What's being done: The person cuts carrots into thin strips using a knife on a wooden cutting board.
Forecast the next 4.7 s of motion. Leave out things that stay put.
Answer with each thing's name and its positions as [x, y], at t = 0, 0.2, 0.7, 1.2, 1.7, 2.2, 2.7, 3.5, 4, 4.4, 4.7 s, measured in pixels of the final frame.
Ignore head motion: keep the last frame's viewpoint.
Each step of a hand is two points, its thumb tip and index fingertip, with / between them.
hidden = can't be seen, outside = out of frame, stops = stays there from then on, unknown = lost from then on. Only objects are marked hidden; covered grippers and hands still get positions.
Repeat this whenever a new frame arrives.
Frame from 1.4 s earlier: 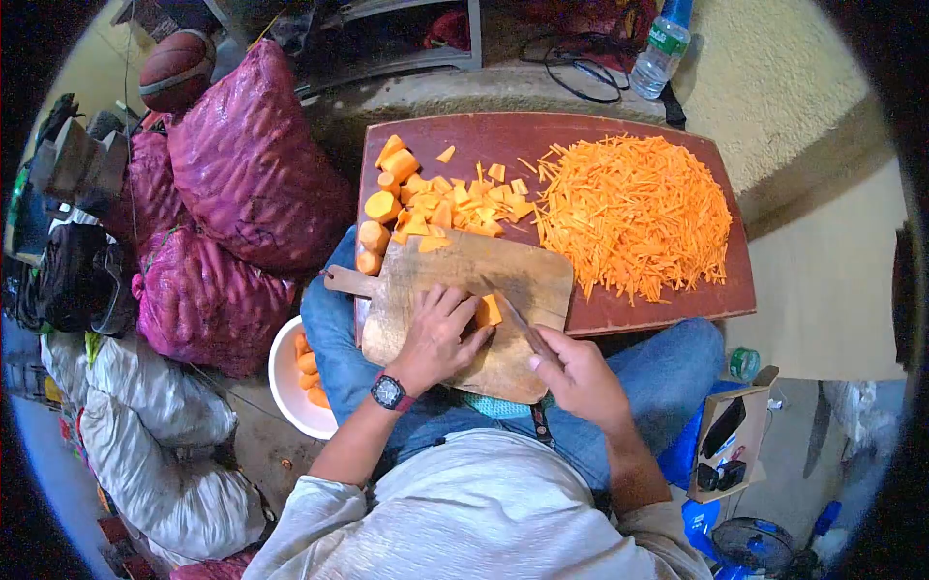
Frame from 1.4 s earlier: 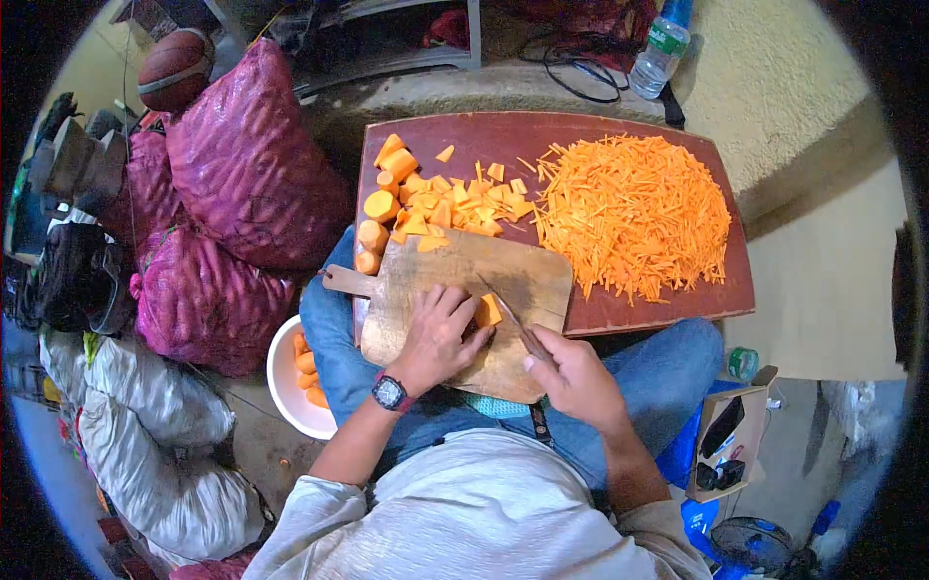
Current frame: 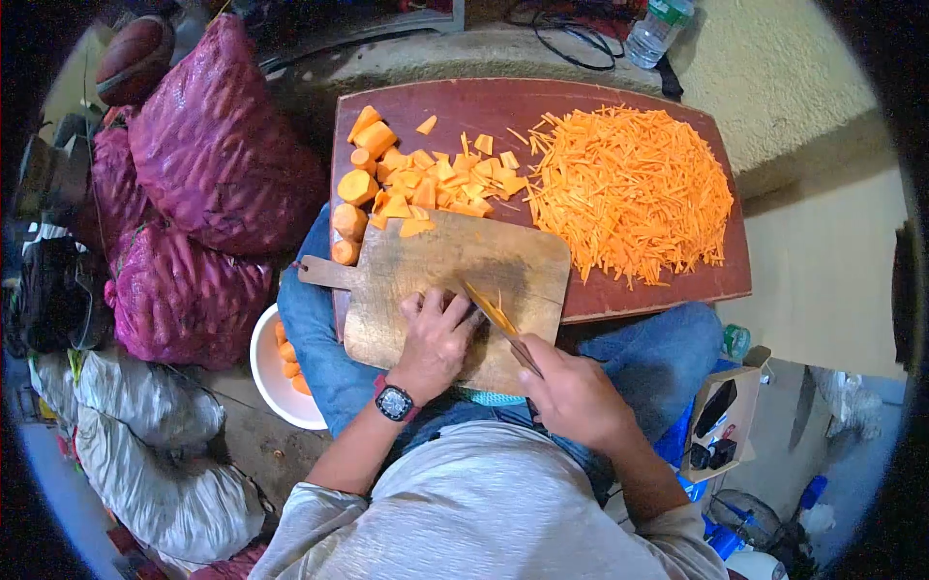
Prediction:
kitchen knife: [502, 325] [489, 310] [493, 323] [482, 313] [496, 322] [490, 316] [491, 317] [493, 325] [477, 307] [482, 316] [477, 308]
right hand: [519, 372]/[519, 341] [511, 354]/[510, 323] [508, 371]/[510, 333] [500, 356]/[503, 324] [511, 357]/[504, 328] [505, 351]/[502, 323] [502, 354]/[500, 325] [506, 363]/[506, 341] [493, 344]/[491, 315] stops

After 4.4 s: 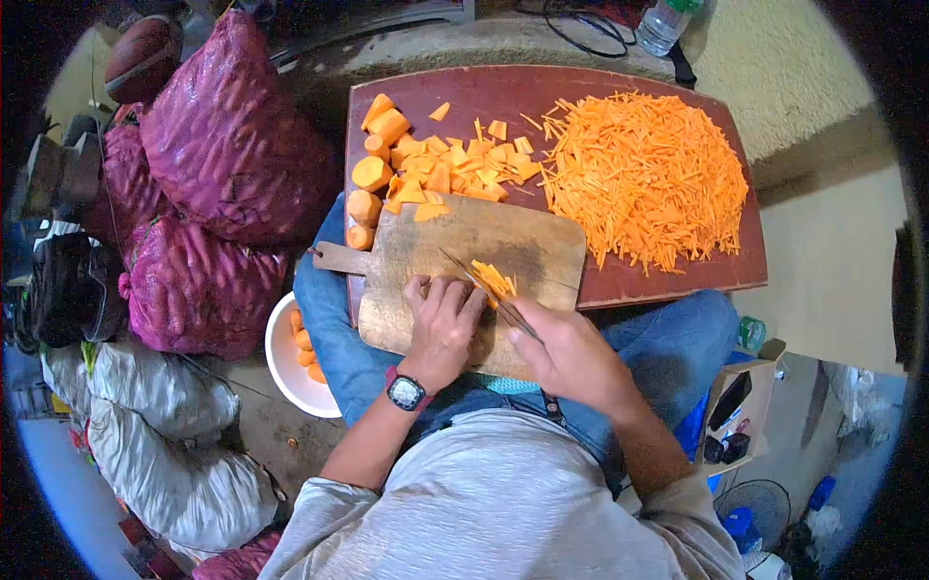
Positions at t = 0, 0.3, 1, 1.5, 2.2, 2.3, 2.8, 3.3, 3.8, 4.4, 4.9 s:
kitchen knife: [496, 299] [491, 291] [492, 295] [499, 303] [492, 297] [489, 294] [499, 305] [487, 294] [505, 278] [628, 190] [646, 177]
stack of carrot slices: [492, 281] [490, 278] [490, 278] [493, 282] [490, 280] [491, 280] [493, 282] [491, 278] [490, 286] [602, 166] hidden
left hand: [473, 316]/[480, 288] [475, 316]/[481, 288] [475, 316]/[479, 291] [475, 318]/[480, 292] [474, 318]/[475, 293] [476, 319]/[475, 292] [474, 324]/[476, 294] [472, 318]/[473, 293] [470, 306]/[472, 291] [466, 299]/[464, 300] [545, 230]/[538, 215]
right hand: [510, 334]/[507, 302] [509, 331]/[504, 300] [508, 329]/[501, 302] [513, 342]/[511, 316] [508, 332]/[505, 308] [507, 328]/[505, 305] [512, 340]/[511, 321] [506, 328]/[501, 307] [525, 318]/[519, 290] [628, 220]/[629, 203] [641, 223]/[656, 189]

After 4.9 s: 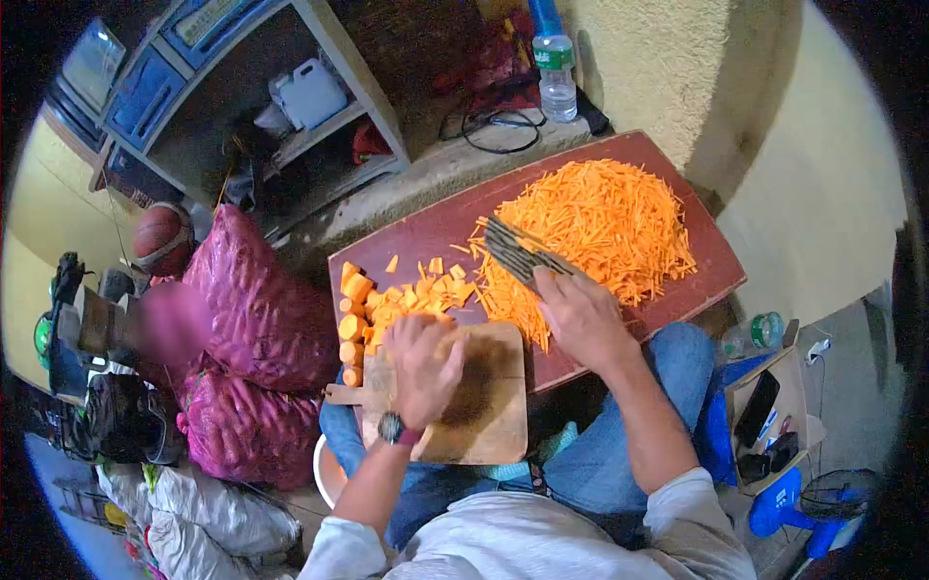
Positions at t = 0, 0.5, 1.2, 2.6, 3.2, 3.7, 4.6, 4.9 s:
kitchen knife: [531, 264] [538, 286] [534, 279] [454, 396] [455, 407] [437, 396] stops
stack of carrot slices: hidden hidden [447, 287] [436, 391] [437, 394] [445, 388] [429, 385] [433, 386]
left hand: [462, 341]/[450, 332] [527, 220]/[517, 198] [452, 287]/[457, 265] [435, 404]/[425, 387] [429, 417]/[430, 393] stops
right hand: [545, 303]/[543, 270] [554, 313]/[551, 295] [550, 309]/[546, 288] [471, 414]/[462, 386] [474, 434]/[467, 403] [457, 423]/[449, 396] [458, 426]/[455, 408] [451, 425]/[448, 405]

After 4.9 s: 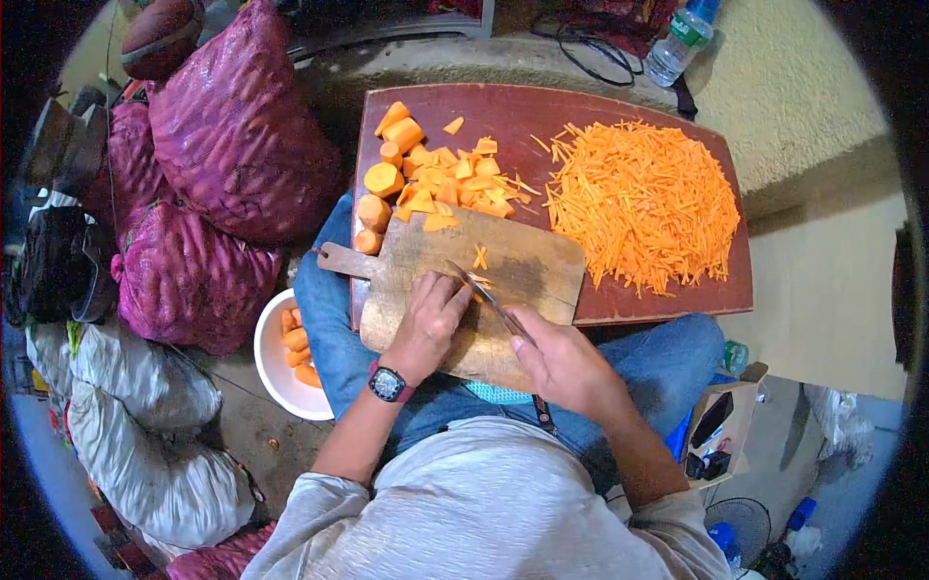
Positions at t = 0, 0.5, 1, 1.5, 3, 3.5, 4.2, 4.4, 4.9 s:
kitchen knife: [496, 306] [493, 304] [487, 300] [524, 279] [581, 239] [564, 254] [542, 327] [538, 330] [523, 318]
stack of carrot slices: hidden hidden hidden hidden [488, 179] [492, 285] [500, 296] stops
rectangular carrot slice: hidden hidden hidden hidden hidden [475, 261] [445, 261] stops
left hand: [456, 315]/[468, 285] [455, 317]/[467, 291] [455, 321]/[467, 294] [447, 307]/[457, 288] [484, 175]/[487, 165] [474, 266]/[483, 251] [481, 320]/[492, 300] stops
right hand: [511, 342]/[506, 315] [506, 337]/[503, 310] [505, 339]/[505, 312] [534, 321]/[531, 287] [586, 269]/[588, 237] [573, 281]/[570, 252] [563, 368]/[559, 340] [553, 366]/[549, 337] [541, 359]/[539, 332]

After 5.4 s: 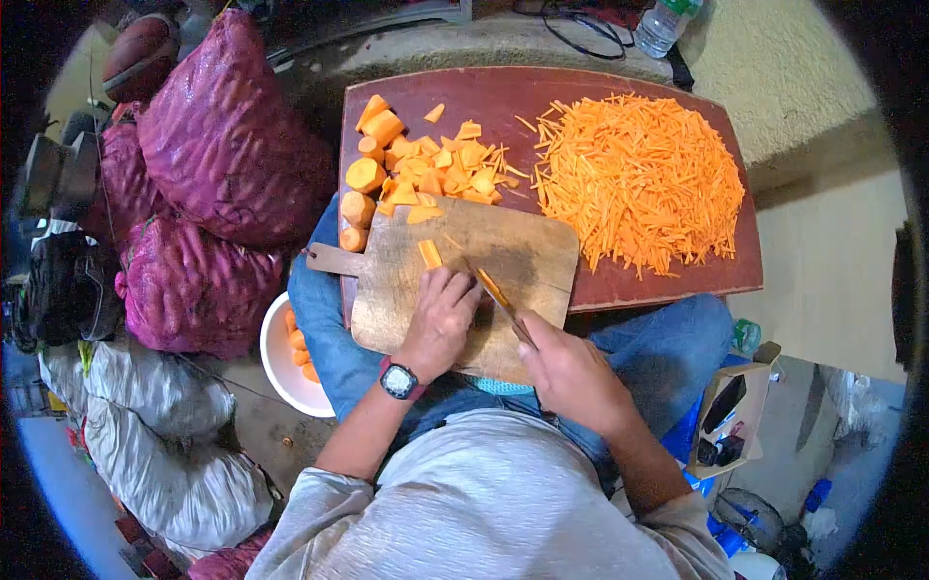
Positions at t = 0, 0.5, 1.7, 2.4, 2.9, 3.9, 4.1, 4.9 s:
kitchen knife: [507, 306] [498, 297] [490, 301] [506, 322] [567, 202] [564, 248] [563, 248] [555, 251]
stack of carrot slices: [489, 287] [489, 280] [483, 282] [491, 284] [550, 177] hidden hidden hidden
small carrot piece: hidden hidden hidden hidden hidden hidden [473, 152] [480, 249]
left hand: [470, 312]/[478, 287] [468, 314]/[478, 286] [472, 314]/[475, 290] [452, 283]/[451, 280] [474, 283]/[468, 280] [463, 174]/[458, 145] [472, 170]/[467, 140] [452, 239]/[461, 220]
right hand: [522, 350]/[522, 324] [520, 344]/[519, 317] [513, 342]/[511, 317] [525, 353]/[521, 333] [575, 243]/[583, 209] [586, 287]/[585, 270] [583, 285]/[581, 270] [573, 293]/[567, 256]

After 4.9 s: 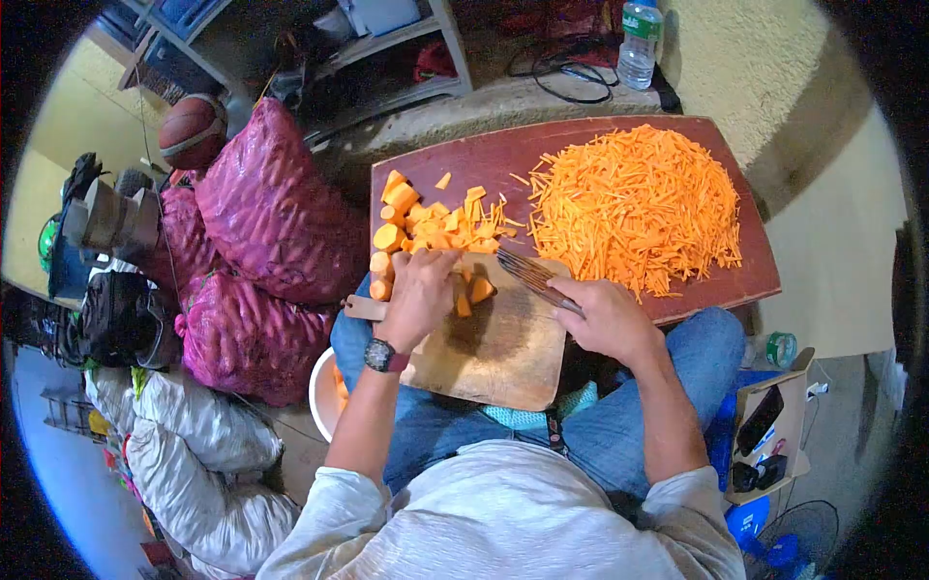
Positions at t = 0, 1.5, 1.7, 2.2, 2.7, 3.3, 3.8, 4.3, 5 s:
kitchen knife: [540, 283] [513, 338] [503, 327] [498, 323] [492, 320] [487, 317] [491, 325] [541, 312] [519, 329]
small carrot piece: [480, 290] [492, 306] [493, 306] [491, 306] [493, 308] [493, 311] [494, 312] hidden hidden
carrot wedge: [460, 270] [469, 272] [469, 272] [469, 272] [469, 272] [469, 272] [469, 272] [469, 272] [492, 311]
left hand: [455, 283]/[462, 267] [478, 336]/[486, 316] [479, 336]/[487, 314] [478, 335]/[487, 312] [478, 339]/[483, 311] [479, 343]/[481, 314] [479, 343]/[479, 315] [451, 309]/[450, 298] [482, 337]/[489, 315]
right hand: [560, 317]/[553, 287] [532, 382]/[531, 355] [520, 370]/[520, 343] [516, 369]/[517, 348] [507, 357]/[508, 332] [502, 359]/[506, 333] [504, 358]/[505, 332] [553, 351]/[550, 338] [531, 357]/[529, 333]

